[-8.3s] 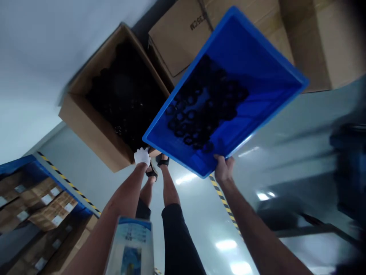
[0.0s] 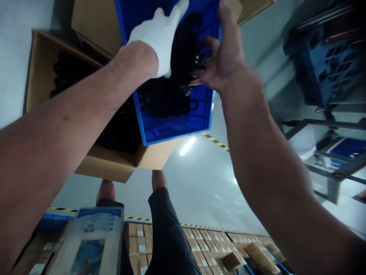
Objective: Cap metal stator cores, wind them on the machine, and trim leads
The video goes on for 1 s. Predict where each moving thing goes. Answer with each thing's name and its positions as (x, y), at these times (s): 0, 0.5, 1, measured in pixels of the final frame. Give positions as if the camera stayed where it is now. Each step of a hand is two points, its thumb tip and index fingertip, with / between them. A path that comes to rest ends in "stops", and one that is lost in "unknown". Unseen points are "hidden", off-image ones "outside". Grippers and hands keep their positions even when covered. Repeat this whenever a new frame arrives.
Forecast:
right hand: (222, 2)/(192, 32) (124, 149)/(127, 145) (138, 128)/(140, 131)

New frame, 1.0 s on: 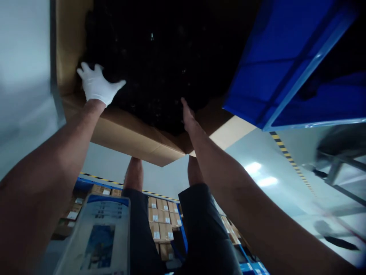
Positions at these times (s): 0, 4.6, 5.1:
left hand: (131, 74)/(100, 67) (129, 78)/(97, 73) (144, 110)/(127, 82)
right hand: (181, 97)/(178, 103) (171, 106)/(172, 111) unknown

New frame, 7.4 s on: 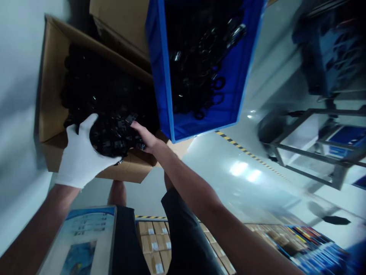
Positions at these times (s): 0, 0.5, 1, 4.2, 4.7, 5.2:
handful of black plastic caps: hidden (201, 119) (190, 101) hidden hidden hidden
handful of black plastic caps: hidden hidden hidden (130, 123) (156, 147) (199, 90)

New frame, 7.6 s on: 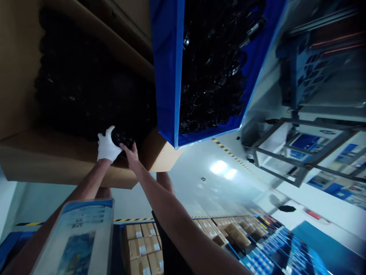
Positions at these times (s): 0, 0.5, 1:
handful of black plastic caps: (122, 138) (183, 113) (199, 30)
left hand: (122, 146)/(111, 127) (171, 134)/(188, 68) (192, 57)/outside

